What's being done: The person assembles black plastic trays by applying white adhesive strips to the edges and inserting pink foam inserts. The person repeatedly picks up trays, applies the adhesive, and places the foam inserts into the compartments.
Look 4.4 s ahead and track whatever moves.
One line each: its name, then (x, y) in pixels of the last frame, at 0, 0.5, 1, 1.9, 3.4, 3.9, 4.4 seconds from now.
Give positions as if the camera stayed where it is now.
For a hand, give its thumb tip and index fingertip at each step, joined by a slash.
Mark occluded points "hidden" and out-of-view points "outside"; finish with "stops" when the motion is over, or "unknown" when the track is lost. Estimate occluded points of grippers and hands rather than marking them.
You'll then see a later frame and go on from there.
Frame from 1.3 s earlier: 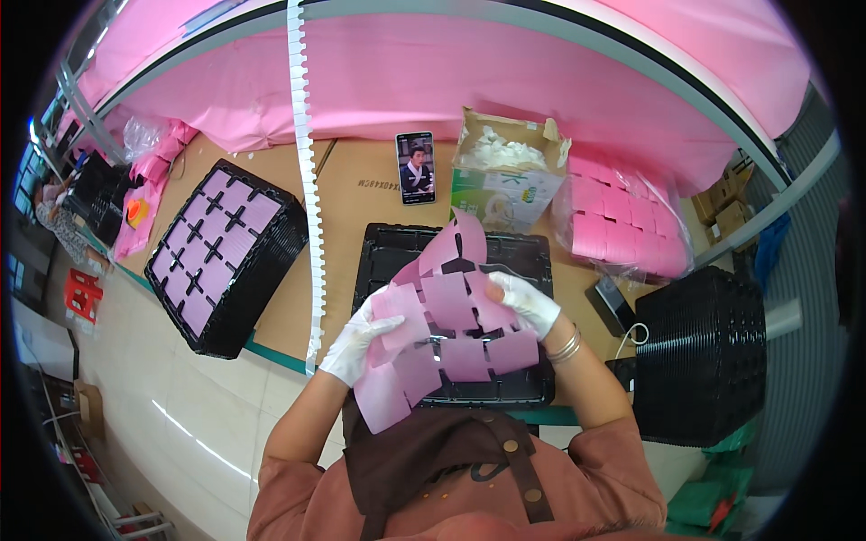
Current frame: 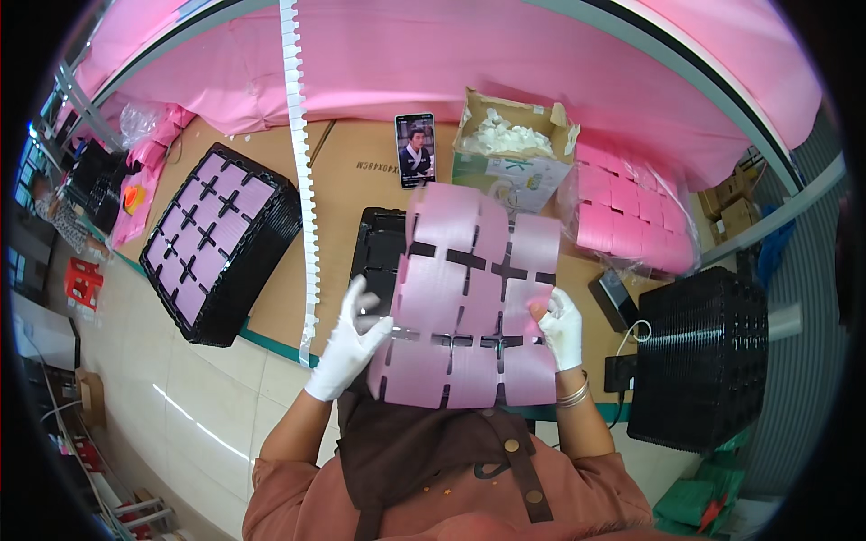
pink foam insert sheet: (471, 298) (450, 307) stops
left hand: (389, 326)/(358, 282) (358, 331)/(357, 310) (377, 335)/(370, 311) (373, 352)/(354, 318) (399, 269)/(391, 278) (392, 376)/(383, 369) (350, 330)/(345, 320)
right hand: (531, 305)/(539, 287) (527, 309)/(532, 293) (533, 304)/(546, 286) (531, 338)/(554, 296) (529, 290)/(529, 293) (500, 363)/(510, 375) (560, 326)/(564, 324)

